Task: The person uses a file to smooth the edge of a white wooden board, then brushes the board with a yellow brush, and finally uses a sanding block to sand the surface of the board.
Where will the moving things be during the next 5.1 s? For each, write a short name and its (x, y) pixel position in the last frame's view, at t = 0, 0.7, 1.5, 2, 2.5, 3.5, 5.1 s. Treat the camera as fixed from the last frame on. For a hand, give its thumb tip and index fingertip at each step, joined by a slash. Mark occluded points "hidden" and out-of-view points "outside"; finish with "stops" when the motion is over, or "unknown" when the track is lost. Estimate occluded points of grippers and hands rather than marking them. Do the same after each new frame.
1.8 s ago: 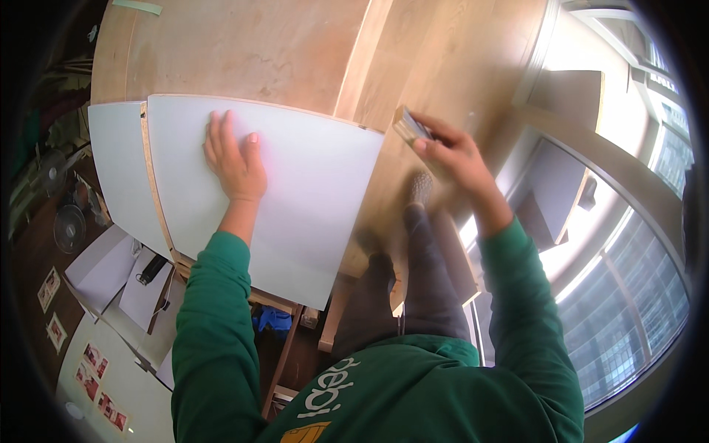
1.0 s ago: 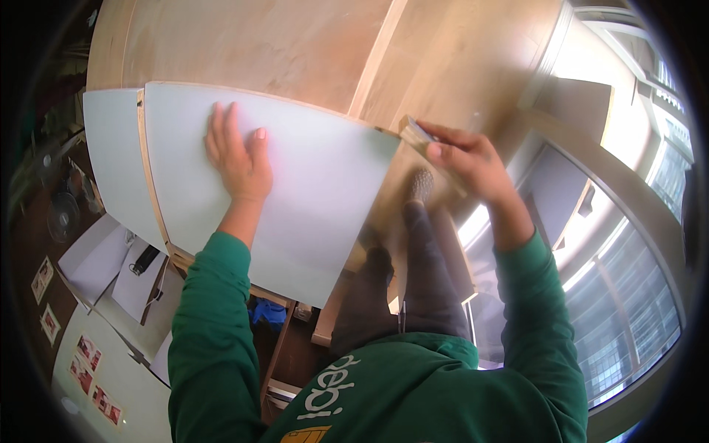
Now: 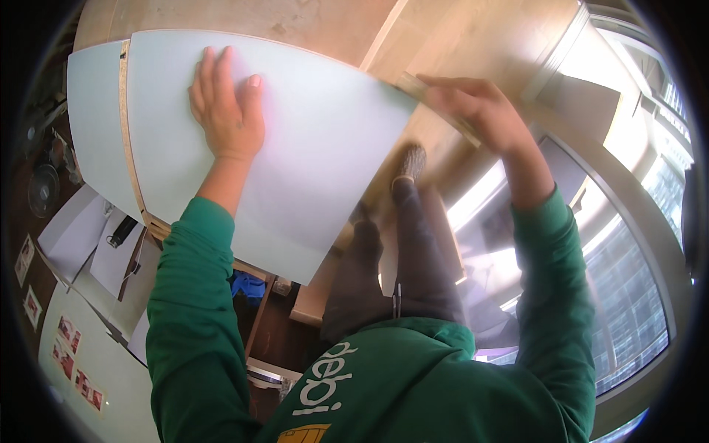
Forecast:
wooden sanding block with gray sandpaper: (436, 107) (432, 99) (442, 98) (361, 212) (350, 217) (393, 173) (315, 302)
right hand: (432, 97)/(424, 86) (425, 93)/(418, 86) (413, 124)/(466, 65) (345, 234)/(363, 198) (329, 239)/(361, 199) (369, 163)/(435, 109) (318, 316)/(315, 299)

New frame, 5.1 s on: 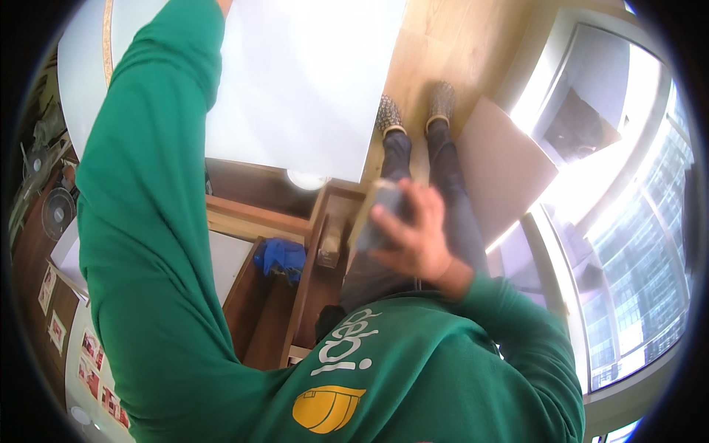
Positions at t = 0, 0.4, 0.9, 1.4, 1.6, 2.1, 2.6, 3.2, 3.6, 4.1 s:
wooden sanding block with gray sandpaper: (377, 221) (465, 157) (448, 158) (375, 166) (373, 142) (388, 32) outside outside outside outside
right hand: (383, 251)/(377, 209) (440, 186)/(477, 136) (425, 189)/(463, 135) (371, 206)/(381, 151) (366, 182)/(374, 118) (375, 91)/(395, 8) outside outside unknown

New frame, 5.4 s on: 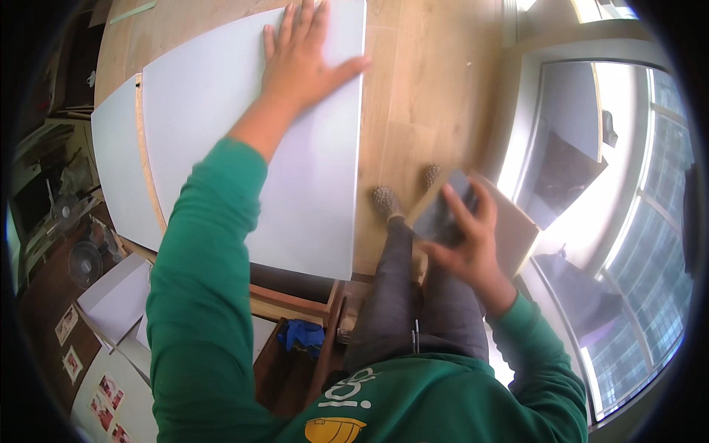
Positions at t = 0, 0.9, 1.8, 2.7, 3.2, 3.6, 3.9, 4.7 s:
wooden sanding block with gray sandpaper: (445, 210) (456, 213) (435, 236) (436, 223) (430, 115) (398, 48) (392, 43) (383, 29)
left hand: (359, 59)/(324, 0) (345, 308)/(354, 287) (352, 231)/(304, 186) (371, 132)/(373, 83) (239, 43)/(215, 27) (237, 45)/(222, 23) (237, 46)/(223, 25) unknown
right hand: (426, 248)/(444, 190) (451, 225)/(461, 175) (429, 242)/(437, 196) (427, 230)/(444, 181) (407, 142)/(436, 82) (375, 78)/(395, 20) (372, 76)/(387, 20) (363, 70)/(372, 13)

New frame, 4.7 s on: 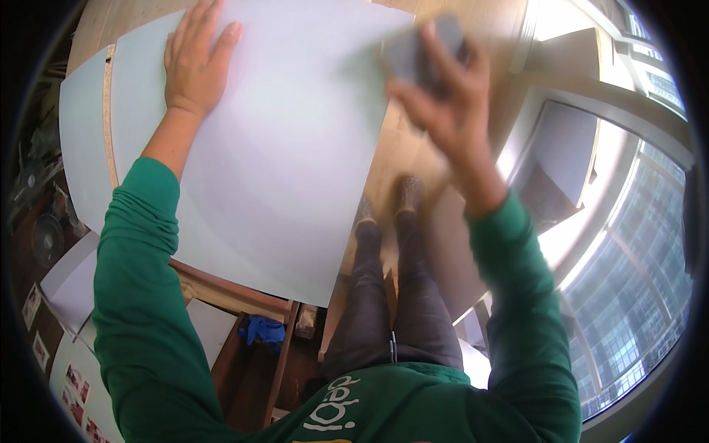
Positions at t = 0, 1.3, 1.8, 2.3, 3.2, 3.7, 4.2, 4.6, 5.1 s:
wooden sanding block with gray sandpaper: (423, 58) (397, 46) (416, 66) (416, 89) (351, 210) (348, 235) (338, 350) (413, 291) (421, 291)
right hand: (384, 100)/(416, 34) (371, 96)/(403, 25) (377, 77)/(404, 23) (377, 88)/(411, 26) (340, 245)/(341, 208) (334, 274)/(328, 245) (347, 362)/(329, 348) (398, 311)/(411, 279) (402, 312)/(426, 279)

